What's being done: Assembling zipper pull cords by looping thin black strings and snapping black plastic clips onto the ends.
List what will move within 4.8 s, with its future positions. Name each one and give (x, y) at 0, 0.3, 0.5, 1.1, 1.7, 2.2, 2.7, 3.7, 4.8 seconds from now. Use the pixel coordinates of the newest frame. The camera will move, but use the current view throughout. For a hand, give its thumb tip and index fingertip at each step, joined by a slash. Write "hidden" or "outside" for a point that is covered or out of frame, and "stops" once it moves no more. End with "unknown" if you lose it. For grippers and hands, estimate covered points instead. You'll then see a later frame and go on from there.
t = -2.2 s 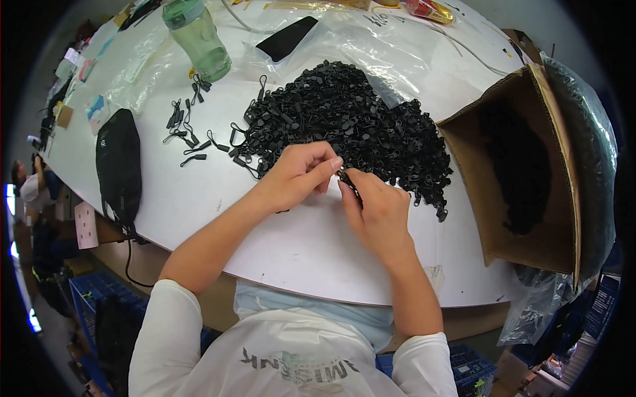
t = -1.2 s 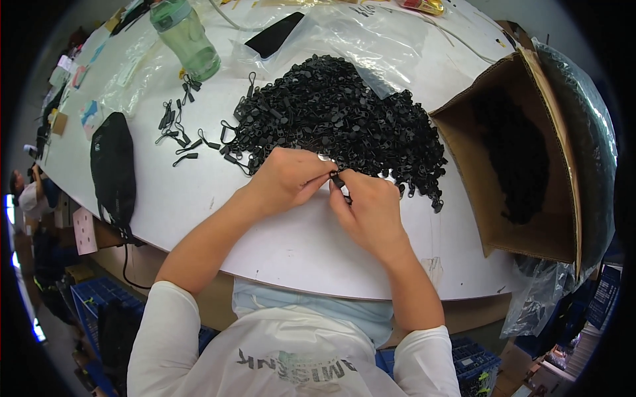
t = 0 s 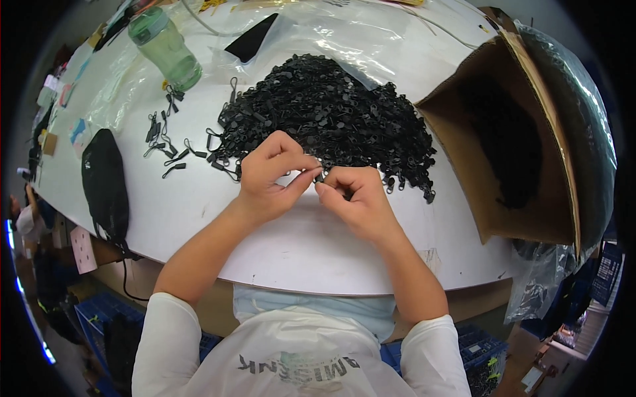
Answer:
black zipper pull cord with slider: (322, 180) (329, 198) (330, 197) hidden hidden hidden hidden hidden hidden
black zipper pull cord: hidden hidden hidden hidden (364, 157) (370, 173) (325, 172) (335, 180) (332, 182)
black zipper slider: hidden hidden hidden hidden hidden (290, 169) (310, 170) (317, 188) (324, 176)
left hand: (315, 169)/(314, 166) (318, 180)/(316, 177) (308, 183)/(300, 182) (304, 164)/(287, 158) (283, 175)/(277, 163) (285, 172)/(283, 165) (307, 164)/(298, 163) (311, 182)/(309, 178) (320, 168)/(313, 186)
right hand: (319, 189)/(331, 200) (315, 195)/(324, 195) (317, 195)/(325, 195) (420, 165)/(399, 172) (365, 153)/(354, 152) (365, 156)/(359, 172) (322, 177)/(333, 177) (322, 176)/(323, 177) (322, 184)/(330, 176)

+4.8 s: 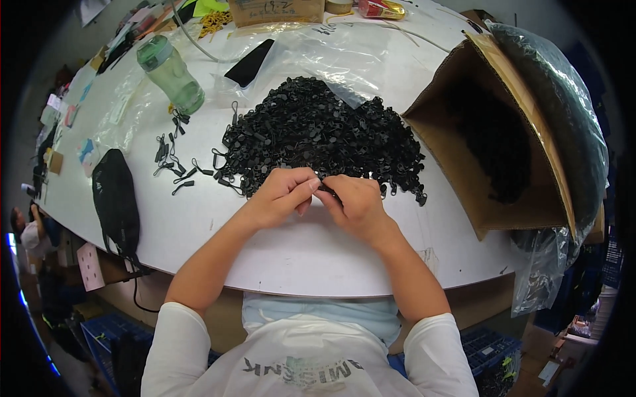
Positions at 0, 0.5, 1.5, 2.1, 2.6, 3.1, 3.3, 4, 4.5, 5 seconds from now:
black zipper pull cord: (327, 191) (324, 197) (327, 203) (326, 194) (322, 186) (330, 196) (324, 198) (316, 199) (318, 198) (318, 194)
black zipper slider: (320, 186) (316, 192) (320, 195) (323, 193) (319, 183) (324, 193) (316, 192) (300, 188) (307, 192) (301, 185)
left hand: (315, 179)/(311, 196) (307, 173)/(302, 186) (314, 181)/(314, 177) (314, 196)/(321, 188) (313, 186)/(315, 178) (326, 208)/(324, 192) (316, 196)/(312, 193) (298, 188)/(286, 198) (305, 177)/(307, 173) (313, 192)/(307, 192)
right hand: (319, 193)/(325, 185) (318, 199)/(324, 192) (314, 204)/(320, 200) (322, 200)/(331, 201) (322, 195)/(330, 193) (324, 201)/(333, 198) (314, 207)/(323, 206) (318, 206)/(330, 208) (320, 204)/(334, 207) (319, 201)/(332, 201)

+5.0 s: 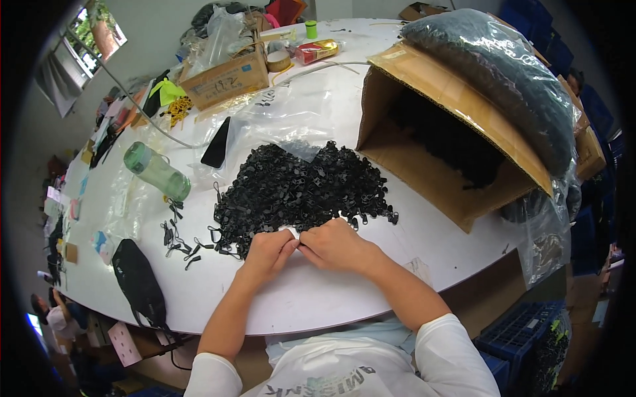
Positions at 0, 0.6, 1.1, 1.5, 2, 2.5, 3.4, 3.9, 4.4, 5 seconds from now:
black zipper pull cord: hidden hidden hidden hidden (311, 230) (304, 241) (303, 240) (299, 245) (310, 245) (304, 245)
black zipper slider: hidden hidden hidden (272, 254) (284, 238) (286, 240) (300, 240) (297, 244) (305, 242) (296, 242)
left hand: (295, 243)/(291, 244) (271, 230)/(263, 239) (275, 236)/(263, 234) (269, 259)/(270, 248) (277, 238)/(277, 236) (283, 234)/(276, 237) (300, 238)/(293, 244) (293, 235)/(288, 255) (300, 241)/(296, 258) (293, 233)/(299, 231)
right hand: (302, 249)/(313, 246) (300, 244)/(299, 234) (442, 154)/(432, 158) (330, 180)/(324, 188) (306, 232)/(307, 230) (301, 244)/(304, 238) (303, 252)/(312, 251) (296, 253)/(302, 247) (302, 250)/(309, 244) (297, 250)/(300, 246)

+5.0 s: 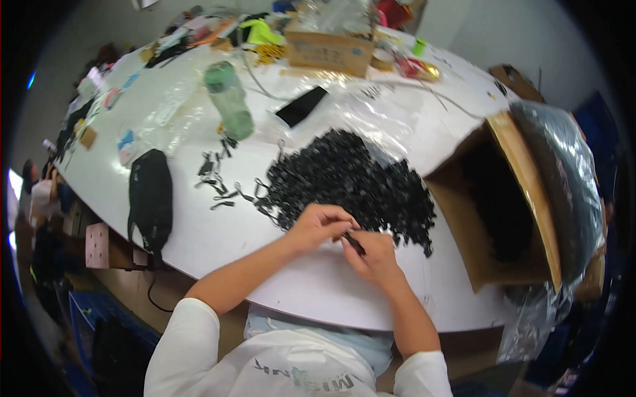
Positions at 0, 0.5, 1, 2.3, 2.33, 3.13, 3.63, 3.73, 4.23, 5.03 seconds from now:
black zipper pull cord: hidden hidden hidden hidden hidden hidden (429, 219) (427, 217) (414, 224) (367, 248)
left hand: (347, 226)/(353, 227) (342, 231)/(353, 225) (348, 231)/(348, 226) (350, 234)/(332, 231) (350, 230)/(332, 228) (312, 184)/(309, 166) (329, 246)/(348, 218) (342, 243)/(363, 219) (334, 236)/(336, 214) (314, 239)/(315, 234)
right hand: (345, 244)/(350, 241) (353, 242)/(356, 237) (351, 242)/(356, 240) (353, 249)/(359, 252) (356, 250)/(361, 253) (465, 226)/(459, 210) (435, 215)/(427, 218) (431, 214)/(424, 217) (416, 221)/(415, 227) (373, 252)/(368, 248)

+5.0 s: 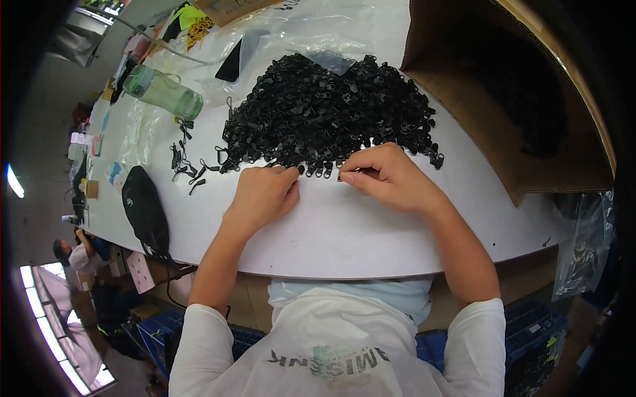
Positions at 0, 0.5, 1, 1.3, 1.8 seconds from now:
black zipper pull cord: (343, 177) (306, 155) (319, 169) (329, 171) (339, 166)
black zipper slider: (299, 171) (299, 157) (313, 167) (326, 168) (330, 161)
left hand: (289, 186)/(287, 179) (298, 156)/(294, 154) (306, 158)/(299, 161) (321, 166)/(314, 166) (323, 159)/(319, 162)
right hand: (351, 180)/(346, 176) (317, 160)/(311, 156) (323, 175)/(328, 170) (332, 173)/(334, 171) (332, 170)/(333, 159)

